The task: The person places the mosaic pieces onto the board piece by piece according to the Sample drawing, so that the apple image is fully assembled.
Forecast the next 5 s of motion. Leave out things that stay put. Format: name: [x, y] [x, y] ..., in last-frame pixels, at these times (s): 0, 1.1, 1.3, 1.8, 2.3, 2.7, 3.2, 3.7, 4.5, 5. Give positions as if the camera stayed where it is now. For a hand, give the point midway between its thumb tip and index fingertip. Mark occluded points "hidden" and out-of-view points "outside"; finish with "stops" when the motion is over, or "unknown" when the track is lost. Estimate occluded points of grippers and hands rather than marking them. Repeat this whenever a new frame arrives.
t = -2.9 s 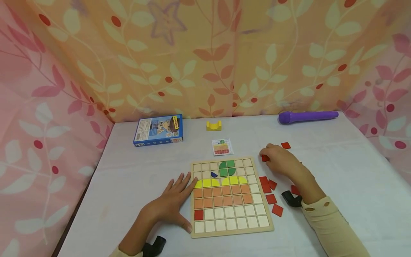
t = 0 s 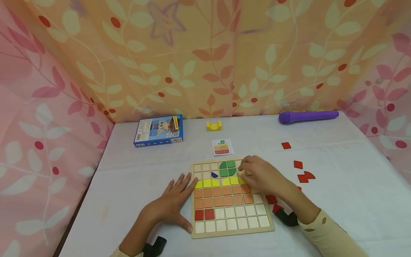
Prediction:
red square tile: [286, 146] [281, 153] [280, 154] [270, 157] [251, 168] [226, 201] hidden hidden [219, 213] [219, 213]
right hand: [239, 178] [279, 156] [278, 156] [268, 160] [248, 173] [224, 203] [217, 219] [216, 220] [292, 168] [299, 168]

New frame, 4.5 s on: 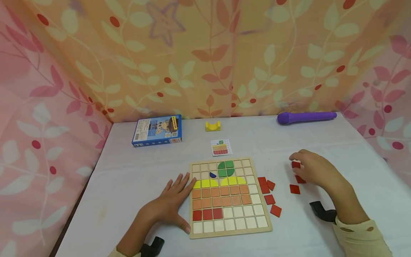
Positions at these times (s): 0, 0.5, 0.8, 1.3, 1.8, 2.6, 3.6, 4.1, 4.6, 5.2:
red square tile: [296, 165] [296, 164] [294, 165] [283, 168] [259, 186] [230, 214] stops
red square tile: [300, 180] [300, 180] [300, 180] [300, 180] [300, 180] [300, 180] [298, 175] [298, 174] [292, 177] [260, 193]
right hand: [290, 168] [297, 168] [295, 170] [283, 172] [257, 190] [230, 217] [287, 183] [296, 177] [287, 177] [255, 194]

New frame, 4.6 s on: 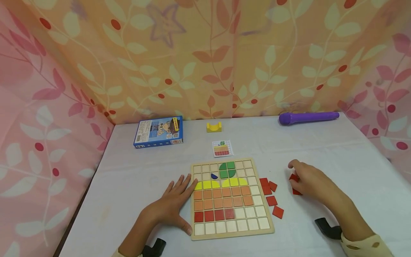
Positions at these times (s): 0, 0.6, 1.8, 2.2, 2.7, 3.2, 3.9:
red square tile: [294, 178] [262, 194] [239, 213] stops
red quarter-circle tile: [310, 177] [310, 177] [309, 175] [305, 172] [300, 174] [295, 176] [285, 180]
right hand: [289, 177] [257, 195] [305, 177] [303, 178] [297, 180] [289, 181] [291, 196]

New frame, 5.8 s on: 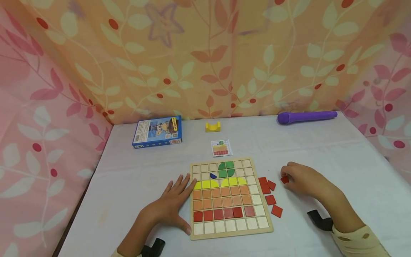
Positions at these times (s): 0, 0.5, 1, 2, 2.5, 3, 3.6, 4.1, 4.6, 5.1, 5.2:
red quarter-circle tile: [285, 179] [287, 182] [286, 181] [228, 213] [214, 221] [200, 228] stops
right hand: [284, 185] [284, 187] [281, 185] [227, 214] [195, 227] [198, 234] [201, 236] [199, 232] [216, 225] [263, 187] [264, 185]

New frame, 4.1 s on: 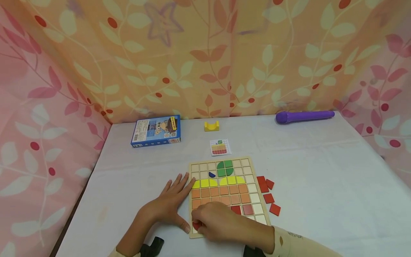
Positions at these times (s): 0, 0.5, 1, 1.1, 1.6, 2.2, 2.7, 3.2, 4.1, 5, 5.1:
red square tile: [261, 180] [261, 180] [261, 180] [263, 181] [262, 177] [215, 215] [211, 221] [207, 226] stops
red square tile: [263, 188] [263, 188] [263, 188] [263, 188] [263, 188] [263, 188] [263, 188] [264, 189] [265, 190] [216, 224] [215, 225]
right hand: [198, 231] [215, 224] [262, 185] [263, 184] [261, 179] [215, 216] [208, 235] [250, 197] [266, 190] [215, 225] [216, 230]

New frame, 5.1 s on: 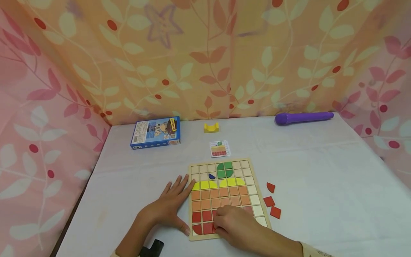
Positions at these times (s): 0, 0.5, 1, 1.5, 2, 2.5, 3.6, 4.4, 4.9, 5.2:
red square tile: [269, 201] [269, 201] [267, 192] [264, 185] [265, 179] [255, 186] [229, 225] stops
red square tile: [275, 212] [275, 212] [275, 212] [271, 197] [269, 192] hidden hidden [267, 193] [265, 203] [246, 206]

